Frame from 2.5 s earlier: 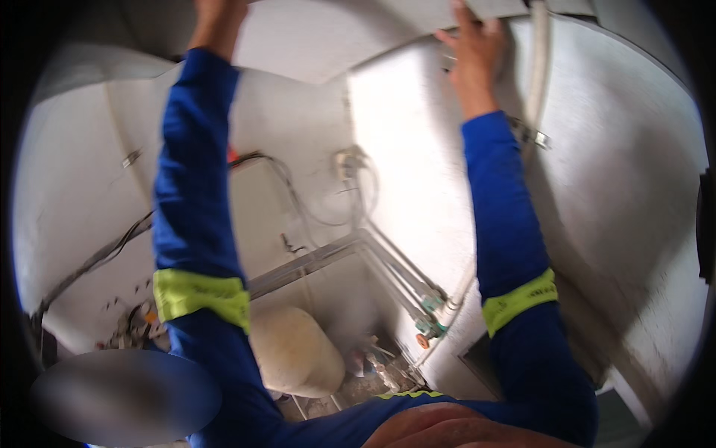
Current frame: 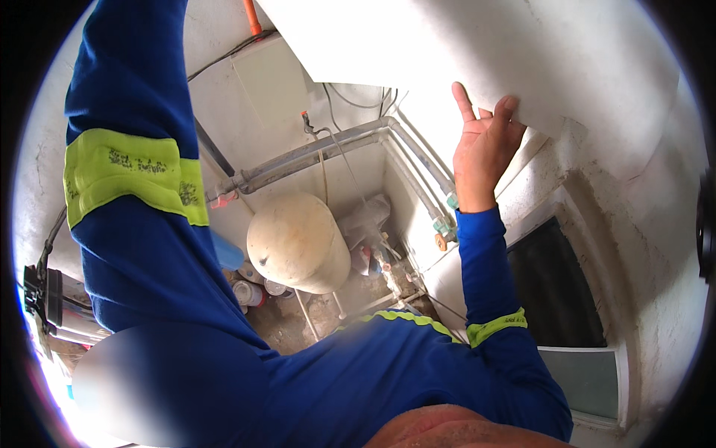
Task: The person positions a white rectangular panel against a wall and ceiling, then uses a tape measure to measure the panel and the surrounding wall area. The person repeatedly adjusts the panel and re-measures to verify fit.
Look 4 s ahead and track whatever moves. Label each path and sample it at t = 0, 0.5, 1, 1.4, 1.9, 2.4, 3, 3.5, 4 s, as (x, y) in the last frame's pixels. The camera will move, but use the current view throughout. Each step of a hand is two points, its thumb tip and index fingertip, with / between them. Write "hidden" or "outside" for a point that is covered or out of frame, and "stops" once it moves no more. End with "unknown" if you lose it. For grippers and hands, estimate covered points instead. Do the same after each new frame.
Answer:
white notched rectangular panel: (470, 45) (460, 76) (395, 172) (315, 244) (308, 301) (315, 289) (304, 269) (298, 267) (308, 260)
right hand: (516, 100)/(513, 82) (530, 184)/(521, 161) (547, 207)/(547, 194) (395, 174)/(400, 169) (349, 239)/(347, 237) (383, 270)/(384, 272) (370, 259)/(372, 265) (361, 255)/(369, 263) (375, 247)/(377, 249)

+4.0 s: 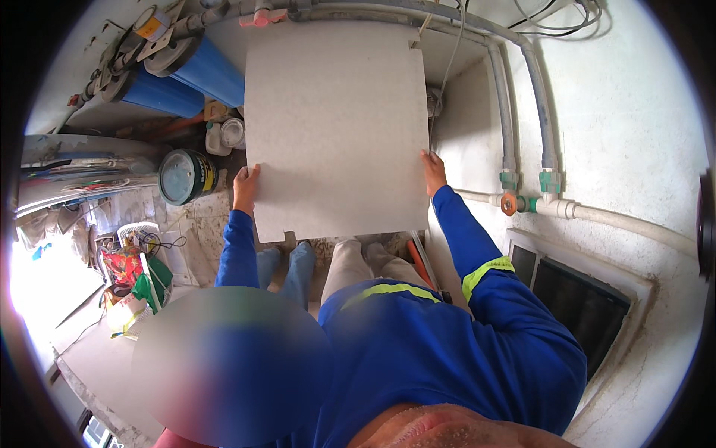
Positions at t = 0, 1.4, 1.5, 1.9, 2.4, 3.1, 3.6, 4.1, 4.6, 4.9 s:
white notched rectangular panel: (337, 129) (330, 128) (330, 128) (330, 128) (330, 128) (335, 119) (342, 124) (349, 126) stops
tape measure with green blade and black case: hidden (377, 239) (361, 236) (319, 324) (301, 267) (286, 253) (287, 252) (290, 259) stops
left hand: (256, 163)/(253, 177) (376, 223)/(368, 204) (366, 235)/(353, 214) (326, 316)/(326, 315) (295, 251)/(298, 254) (277, 234)/(284, 240) (281, 236)/(283, 238) (283, 241)/(288, 240) stops
right hand: (421, 151)/(419, 152) (375, 223)/(369, 216) (361, 235)/(359, 228) (349, 134)/(349, 132) (330, 191)/(328, 184) (423, 165)/(427, 164) (425, 163)/(431, 161) (431, 157)/(436, 159) stops

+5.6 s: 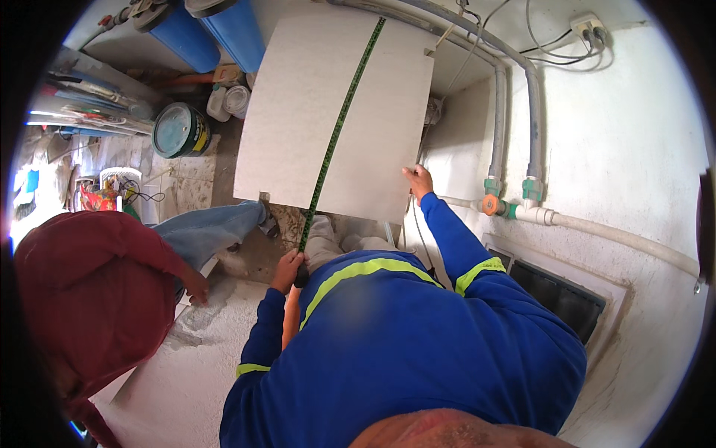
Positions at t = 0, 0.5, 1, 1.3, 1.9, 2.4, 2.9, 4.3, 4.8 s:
white notched rectangular panel: (336, 112) (334, 118) (334, 121) (334, 139) (335, 149) (335, 149) (338, 135) (332, 132) (332, 132)
tape measure with green blade and black case: (299, 274) (334, 255) (353, 247) (365, 248) (372, 250) (375, 249) (370, 248) (368, 227) (418, 224)
left hand: (301, 252)/(305, 258) (339, 236)/(344, 244) (360, 227)/(364, 235) (369, 230)/(374, 236) (379, 231)/(385, 232) (381, 231)/(386, 234) (376, 231)/(380, 233) (358, 215)/(359, 207) (249, 173)/(254, 170)
right hand: (403, 170)/(409, 173) (392, 174)/(396, 178) (391, 173)/(392, 173) (393, 170)/(394, 172) (398, 169)/(400, 168) (402, 166)/(403, 165) (403, 166)/(398, 167) (358, 216)/(355, 205) (412, 224)/(407, 220)

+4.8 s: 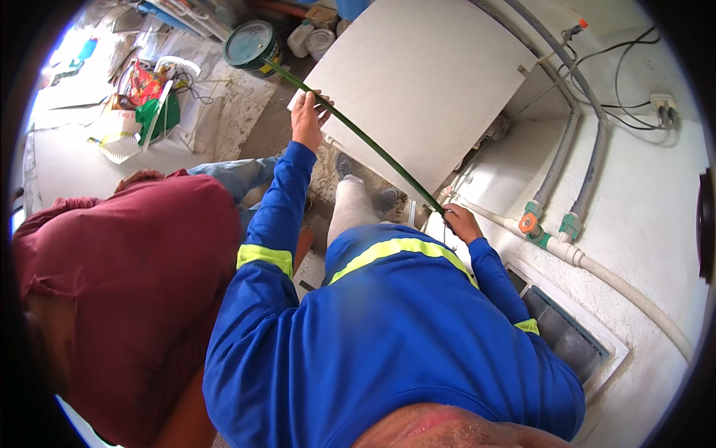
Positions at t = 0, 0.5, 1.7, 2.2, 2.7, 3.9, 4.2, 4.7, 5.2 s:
white notched rectangular panel: (416, 90) (408, 91) (403, 107) (403, 106) (401, 107) (402, 106) (415, 84) (419, 77) (415, 76)
tape measure with green blade and black case: (451, 217) (440, 210) (448, 220) (448, 220) (446, 221) (446, 223) (456, 199) (533, 100) (544, 105)
left hand: (315, 95)/(321, 95) (310, 117)/(310, 123) (311, 120)/(314, 118) (311, 121)/(313, 119) (311, 121)/(313, 119) (310, 120)/(311, 119) (307, 117)/(313, 119) (318, 126)/(319, 129) (307, 125)/(308, 127)
right hand: (446, 214)/(442, 209) (434, 202)/(434, 203) (440, 217)/(443, 216) (439, 217)/(442, 217) (439, 217)/(441, 217) (436, 222)/(441, 218) (451, 196)/(450, 194) (528, 91)/(532, 92) (537, 96)/(542, 96)

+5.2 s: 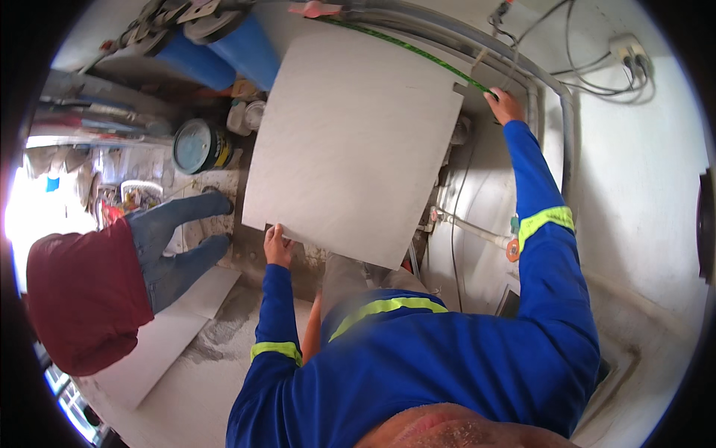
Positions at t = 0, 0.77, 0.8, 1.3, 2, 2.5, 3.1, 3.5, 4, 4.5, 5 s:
tape measure with green blade and black case: (496, 100) (493, 84) (493, 84) (495, 80) (487, 92) (433, 216) (429, 268) (430, 266) (419, 241) (425, 241) (422, 235)
left hand: (276, 225)/(278, 225) (270, 230)/(272, 230) (270, 230)/(272, 230) (271, 226)/(273, 227) (272, 224)/(273, 222) (287, 220)/(291, 217) (313, 218)/(306, 205) (306, 227)/(299, 207) (281, 212)/(289, 214) (276, 219)/(283, 220) (272, 219)/(280, 221)
right hand: (485, 94)/(491, 89) (481, 81)/(490, 75) (482, 80)/(491, 74) (483, 77)/(491, 71) (477, 87)/(482, 88) (427, 215)/(425, 209) (428, 269)/(425, 262) (435, 254)/(431, 248) (423, 230)/(415, 229) (425, 229)/(420, 230) (420, 227)/(416, 230)

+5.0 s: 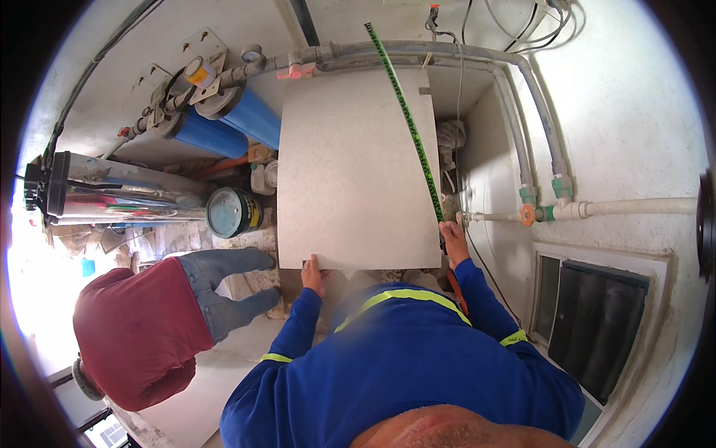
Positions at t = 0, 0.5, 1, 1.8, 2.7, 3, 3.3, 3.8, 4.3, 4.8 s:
white notched rectangular panel: (358, 170) (360, 166) (360, 166) (402, 171) stops
tape measure with green blade and black case: (445, 233) (445, 231) (463, 246) (437, 191) (386, 248) (443, 141) (482, 155) (557, 245) (577, 189) (574, 149)
left hand: (312, 254)/(319, 256) (327, 246)/(322, 253) (332, 254)/(330, 255) (456, 99)/(448, 103) (365, 196)/(373, 200) (438, 81)/(431, 90) unknown
right hand: (441, 226)/(439, 231) (440, 222)/(436, 224) (458, 244)/(458, 240) (438, 183)/(438, 159) (391, 125)/(372, 94) (445, 160)/(430, 100) (451, 153)/(447, 114) (462, 220)/(473, 203) (473, 157)/(472, 144) (479, 114)/(478, 101)

